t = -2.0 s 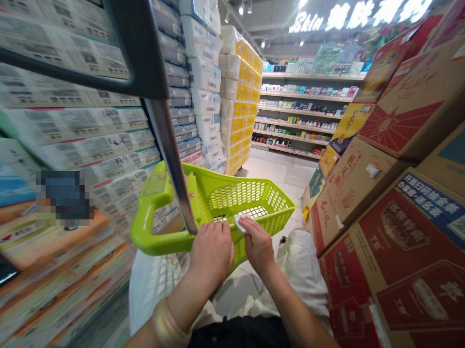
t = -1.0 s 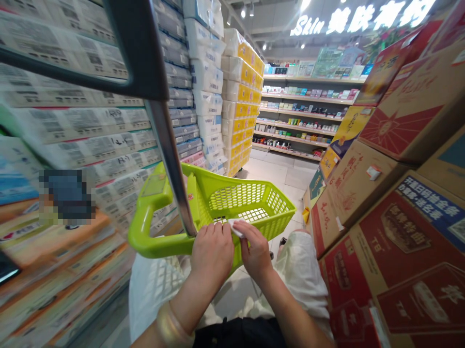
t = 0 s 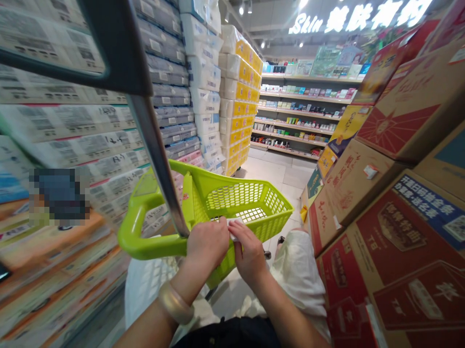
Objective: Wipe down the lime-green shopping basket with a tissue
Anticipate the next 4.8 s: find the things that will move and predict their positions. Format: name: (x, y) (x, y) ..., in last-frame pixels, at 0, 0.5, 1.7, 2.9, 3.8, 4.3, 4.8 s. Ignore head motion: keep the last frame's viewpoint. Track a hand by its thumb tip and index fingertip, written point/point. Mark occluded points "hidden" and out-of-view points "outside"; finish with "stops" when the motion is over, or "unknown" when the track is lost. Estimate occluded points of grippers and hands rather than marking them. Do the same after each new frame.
white tissue: (232, 227) (238, 225) (235, 228) (250, 228) (251, 230) (248, 231) (245, 235)
left hand: (221, 228)/(221, 232) (218, 229)/(217, 234) (207, 232)/(205, 235) (228, 231)/(225, 235) (226, 232)/(222, 237) stops
right hand: (242, 237)/(230, 226) (243, 236)/(230, 226) (241, 238)/(228, 228) (255, 238)/(244, 227) (255, 240)/(243, 229) (254, 241)/(243, 230) (255, 244)/(242, 232)

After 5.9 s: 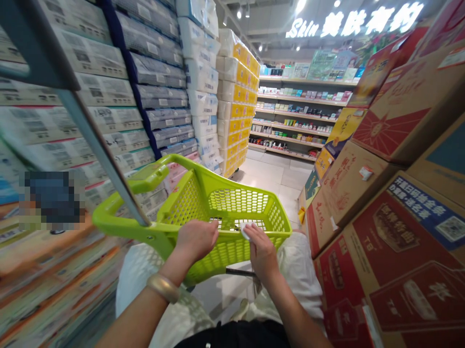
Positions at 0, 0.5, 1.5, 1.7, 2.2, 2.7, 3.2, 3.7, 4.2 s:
white tissue: (246, 231) (251, 232) (264, 234) (245, 238) (246, 239) (243, 241) (247, 240) (243, 238) (249, 238)
left hand: (216, 229)/(212, 232) (232, 229)/(233, 229) (235, 231)/(229, 241) (234, 231)/(229, 241) stops
right hand: (253, 239)/(241, 229) (257, 241)/(246, 231) (268, 244)/(257, 232) (255, 249)/(243, 238) (256, 251)/(244, 239) (252, 251)/(240, 240) (257, 250)/(245, 238) (253, 249)/(241, 238) (258, 249)/(246, 237)

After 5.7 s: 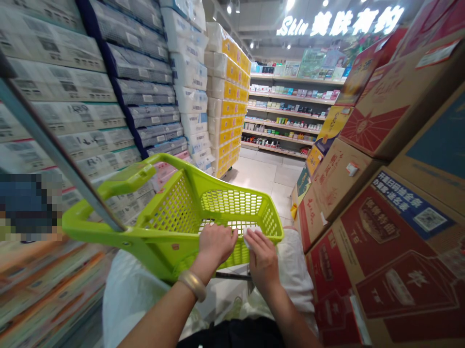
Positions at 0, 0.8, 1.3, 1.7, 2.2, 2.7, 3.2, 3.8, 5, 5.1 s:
lime-green wheeled shopping basket: (193, 212) (193, 212) (193, 213) (193, 214) (193, 214) (195, 215) (195, 215) (195, 215) (220, 204) (222, 203)
white tissue: (248, 235) (270, 234) (275, 238) (261, 237) (259, 238) (265, 239) (264, 237) (274, 237) (245, 253) (243, 255)
left hand: (237, 229)/(227, 238) (234, 229)/(227, 239) (234, 230)/(227, 240) (234, 230)/(227, 240) (235, 230)/(227, 240) (235, 231)/(228, 241) (236, 231)/(228, 241) (237, 232)/(228, 242) (232, 232)/(236, 228) (236, 240)/(241, 236)
right hand: (257, 246)/(246, 235) (273, 246)/(264, 233) (277, 249)/(269, 235) (267, 249)/(257, 236) (266, 249)/(256, 236) (269, 249)/(259, 237) (267, 248)/(258, 235) (280, 247)/(272, 235) (254, 264)/(240, 253) (253, 265)/(238, 253)

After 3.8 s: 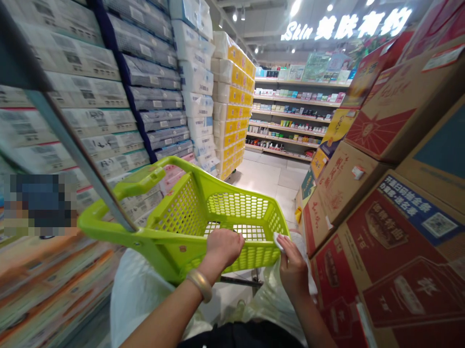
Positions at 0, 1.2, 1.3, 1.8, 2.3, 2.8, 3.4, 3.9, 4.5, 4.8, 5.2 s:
lime-green wheeled shopping basket: (201, 216) (225, 206) (226, 205) (231, 204) (231, 205) (228, 205) stops
white tissue: (278, 240) (248, 255) (247, 257) (238, 259) (245, 256) (260, 245) (267, 241) (254, 248) (237, 258) (244, 254) (254, 247)
left hand: (241, 234)/(232, 244) (236, 234)/(240, 230) (240, 242)/(245, 238) (232, 237)/(233, 241) (232, 240)/(233, 244) (230, 243)/(234, 247) (229, 244)/(235, 244) (224, 246)/(235, 236) (213, 247)/(225, 237) (214, 248)/(226, 240) (216, 247)/(227, 241)
right hand: (284, 250)/(276, 238) (257, 266)/(244, 254) (257, 267)/(242, 255) (252, 268)/(237, 258) (255, 265)/(241, 255) (265, 257)/(253, 247) (270, 253)/(259, 243) (261, 258)/(249, 249) (250, 267)/(236, 257) (255, 264)/(242, 253) (258, 262)/(245, 250)

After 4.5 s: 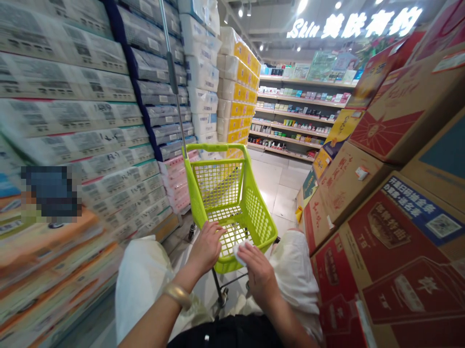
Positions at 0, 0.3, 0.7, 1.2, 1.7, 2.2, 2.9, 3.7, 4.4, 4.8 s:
white tissue: (240, 252) (246, 249) (256, 243) (247, 248) (239, 255) (235, 257) (264, 241) (269, 239) (244, 252) (242, 253)
right hand: (252, 262)/(239, 252) (257, 259)/(244, 248) (260, 257)/(248, 245) (255, 259)/(243, 248) (250, 263)/(237, 253) (249, 264)/(235, 255) (266, 254)/(256, 242) (271, 251)/(260, 240) (258, 261)/(245, 252) (257, 260)/(245, 251)

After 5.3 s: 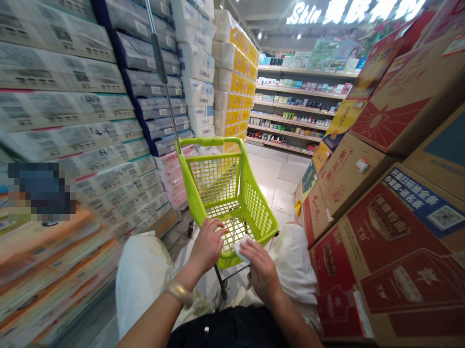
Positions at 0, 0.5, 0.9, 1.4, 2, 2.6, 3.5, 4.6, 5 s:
white tissue: (241, 247) (245, 243) (232, 254) (238, 250) (264, 235) (253, 241) (254, 240) (257, 238) (254, 240)
right hand: (255, 256)/(243, 247) (253, 255)/(241, 246) (244, 263)/(230, 256) (248, 259)/(235, 252) (267, 248)/(256, 238) (260, 254)/(248, 243) stops

